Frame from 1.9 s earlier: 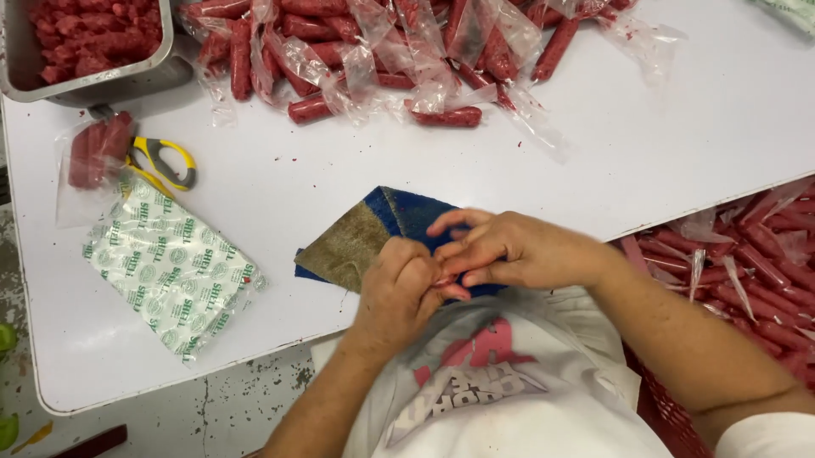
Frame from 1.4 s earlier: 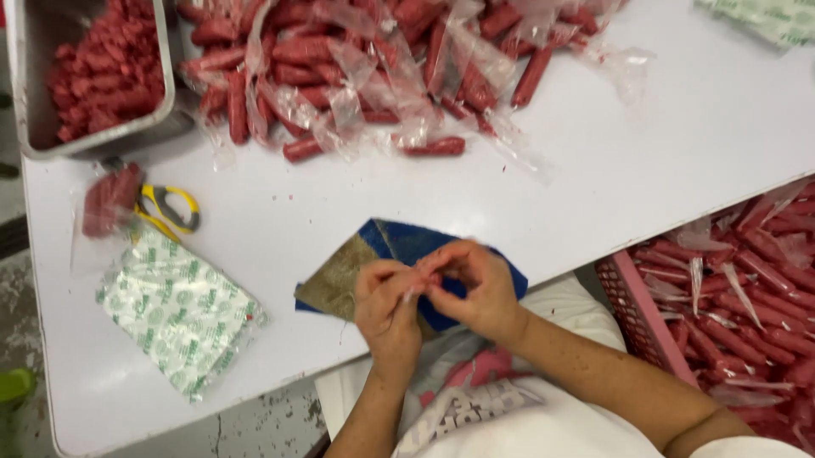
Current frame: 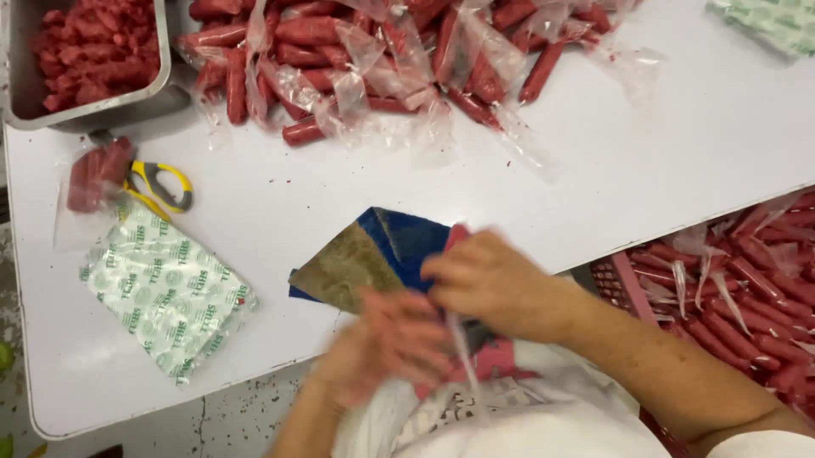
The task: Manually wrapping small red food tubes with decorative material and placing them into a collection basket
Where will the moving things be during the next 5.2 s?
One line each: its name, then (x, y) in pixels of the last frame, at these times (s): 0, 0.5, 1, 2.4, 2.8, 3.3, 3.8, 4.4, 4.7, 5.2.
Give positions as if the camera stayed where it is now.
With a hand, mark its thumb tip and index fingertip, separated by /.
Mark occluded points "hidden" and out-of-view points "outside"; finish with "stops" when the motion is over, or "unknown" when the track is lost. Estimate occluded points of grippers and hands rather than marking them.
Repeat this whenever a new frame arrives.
red sausage in clear wrapper: (453, 254) (502, 401) (415, 245) hidden hidden hidden hidden hidden hidden hidden
red sausage in clear wrapper: (541, 70) (541, 70) (541, 70) (541, 70) (579, 147) (482, 245) (439, 275) (419, 359) (411, 263) (422, 292)
left hand: (371, 293)/(439, 313) (447, 382)/(446, 378) (440, 279)/(436, 299) (594, 166)/(581, 169) (580, 170)/(585, 131) (473, 161)/(481, 227) (404, 347)/(439, 341) (450, 333)/(450, 351) (447, 303)/(442, 306) (446, 325)/(414, 290)
right hand: (432, 308)/(443, 301) (509, 422)/(506, 420) (432, 265)/(431, 259) (617, 269)/(597, 257) (647, 157)/(602, 141) (487, 252)/(497, 273) (435, 327)/(422, 330) (455, 329)/(453, 315) (432, 281)/(428, 278) (433, 300)/(413, 314)

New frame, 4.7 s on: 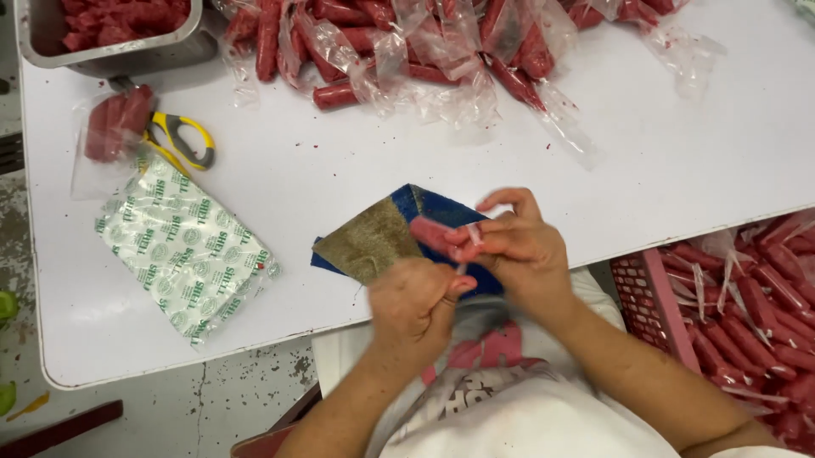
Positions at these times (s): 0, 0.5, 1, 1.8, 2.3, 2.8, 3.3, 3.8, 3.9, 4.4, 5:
red sausage in clear wrapper: (439, 238) (449, 269) (454, 274) (484, 286) hidden hidden hidden hidden hidden hidden hidden
red sausage in clear wrapper: (516, 85) (516, 85) (516, 85) (516, 85) (550, 91) (564, 224) (464, 271) (436, 282) (431, 244) (458, 274) (457, 251)
left hand: (479, 282)/(471, 284) (476, 304)/(443, 266) (483, 300)/(452, 263) (488, 266)/(491, 266) (593, 106)/(586, 107) (603, 186)/(599, 217) (445, 350)/(445, 370) (470, 286)/(484, 312) (478, 267)/(484, 290) (484, 322)/(456, 271) (437, 253)/(447, 246)
right hand: (465, 257)/(460, 254) (464, 278)/(442, 290) (468, 290)/(448, 288) (494, 298)/(485, 293) (689, 196)/(696, 140) (580, 252)/(540, 260) (472, 320)/(462, 327) (474, 257)/(472, 250) (467, 238)/(464, 235) (465, 285)/(459, 305) (448, 260)/(466, 244)

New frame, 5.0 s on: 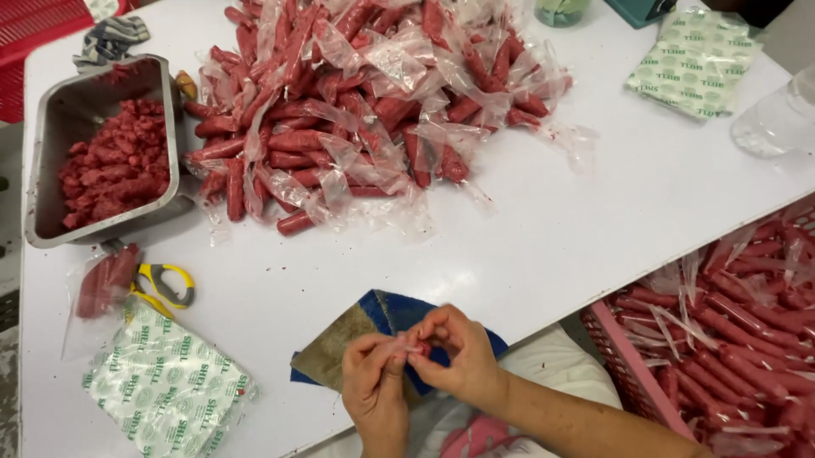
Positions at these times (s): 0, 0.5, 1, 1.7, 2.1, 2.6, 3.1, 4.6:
red sausage in clear wrapper: (418, 346) (609, 326) hidden hidden hidden hidden hidden hidden
red sausage in clear wrapper: hidden (377, 149) (482, 161) (419, 361) (471, 413) outside (425, 355) hidden
left hand: (398, 352)/(407, 344) (399, 184)/(408, 194) (455, 146)/(462, 157) (426, 444)/(433, 455) outside/(406, 426) outside/(430, 456) (426, 365)/(410, 383) (443, 153)/(449, 147)
right hand: (410, 356)/(424, 338) (586, 373)/(584, 370) (470, 164)/(447, 156) (440, 435)/(429, 433) outside outside (441, 361)/(428, 363) (655, 322)/(645, 272)

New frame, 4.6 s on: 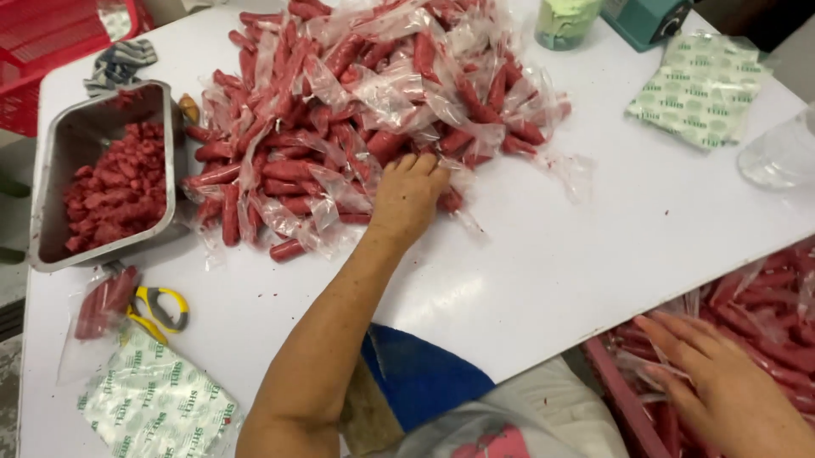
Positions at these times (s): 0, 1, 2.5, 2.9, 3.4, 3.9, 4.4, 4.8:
red sausage in clear wrapper: (418, 178) outside (399, 402) (397, 429) hidden hidden hidden hidden
red sausage in clear wrapper: (289, 170) (289, 170) (289, 170) (289, 170) (294, 176) (412, 369) (395, 423) (404, 442)
left hand: (434, 187)/(440, 181) outside (426, 429)/(401, 394) (410, 423)/(422, 431) (341, 187)/(340, 193) (367, 307)/(370, 337) outside/(343, 382) (424, 439)/(408, 447)
right hand: (647, 372)/(637, 318) outside (405, 393)/(402, 367) (421, 427)/(403, 393) (533, 304)/(513, 281) (428, 345)/(405, 356) (403, 377)/(396, 377) (463, 423)/(396, 398)

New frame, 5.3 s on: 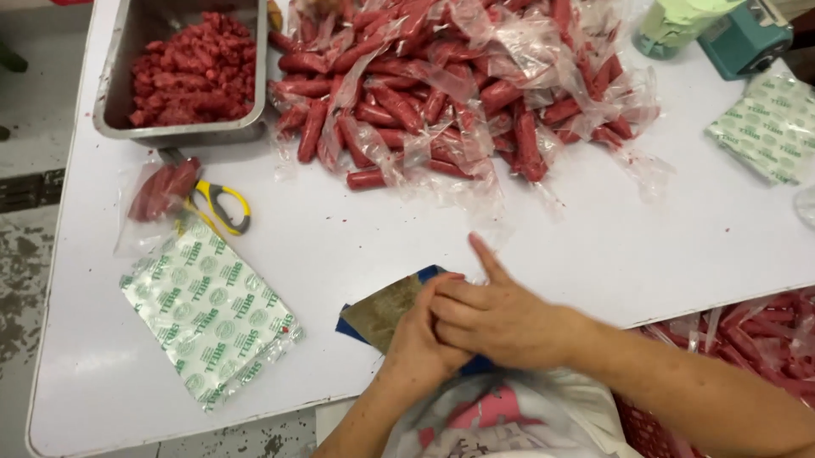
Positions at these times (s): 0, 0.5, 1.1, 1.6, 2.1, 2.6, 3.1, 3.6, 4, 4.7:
red sausage in clear wrapper: (443, 318) (366, 322) (336, 330) (356, 312) (453, 303) (445, 298) (462, 314) (461, 291) (461, 299) hidden
left hand: (469, 351)/(463, 302) (418, 353)/(418, 267) (332, 323)/(322, 317) (349, 315)/(373, 320) (428, 364)/(430, 381) (470, 325)/(468, 325) (483, 338)/(451, 316) (457, 297)/(449, 281) (452, 309)/(435, 259) (373, 127)/(380, 120)
right hand: (461, 334)/(451, 332) (405, 321)/(400, 308) (239, 114)/(149, 72) (389, 278)/(385, 301) (470, 334)/(456, 353) (465, 315)/(462, 315) (472, 324)/(452, 327) (451, 297)/(456, 275) (467, 286)/(452, 289) unknown

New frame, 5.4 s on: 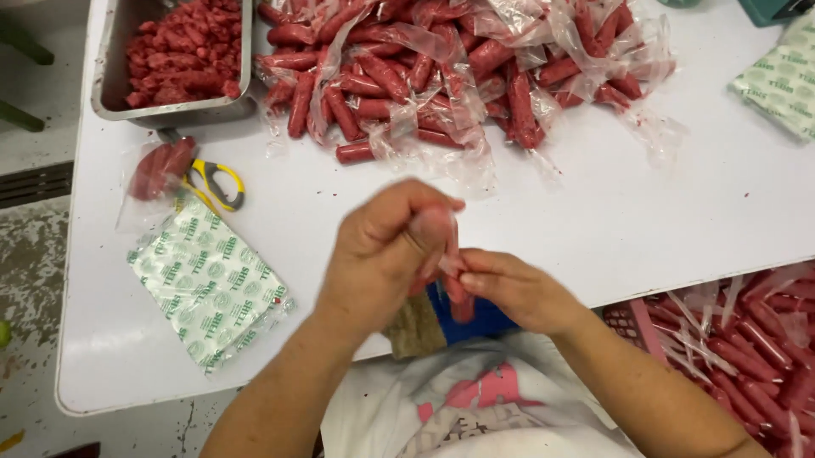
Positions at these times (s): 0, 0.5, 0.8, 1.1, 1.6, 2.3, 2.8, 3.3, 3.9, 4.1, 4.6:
red sausage in clear wrapper: (457, 280) (456, 296) (467, 302) (460, 419) (424, 250) (444, 297) (449, 275) hidden hidden hidden hidden
red sausage in clear wrapper: (357, 153) (357, 153) (357, 153) (357, 153) (357, 153) (357, 153) (357, 153) (361, 160) (447, 280) (472, 313) (501, 388)
left hand: (439, 212)/(450, 213) (418, 282)/(449, 321) (461, 372)/(453, 396) (454, 365)/(450, 368) (457, 274)/(459, 291) (461, 309)/(435, 293) (454, 260)/(457, 267) (378, 175)/(363, 164) (429, 265)/(445, 265) (403, 366)/(440, 341) (440, 368)/(445, 378)
right hand: (463, 275)/(452, 289) (467, 302)/(442, 290) (463, 356)/(458, 355) (494, 391)/(490, 395) (447, 252)/(444, 251) (448, 307)/(441, 304) (453, 268)/(445, 247) (637, 325)/(631, 307) (450, 284)/(459, 303) (476, 304)/(471, 318) (506, 399)/(501, 408)

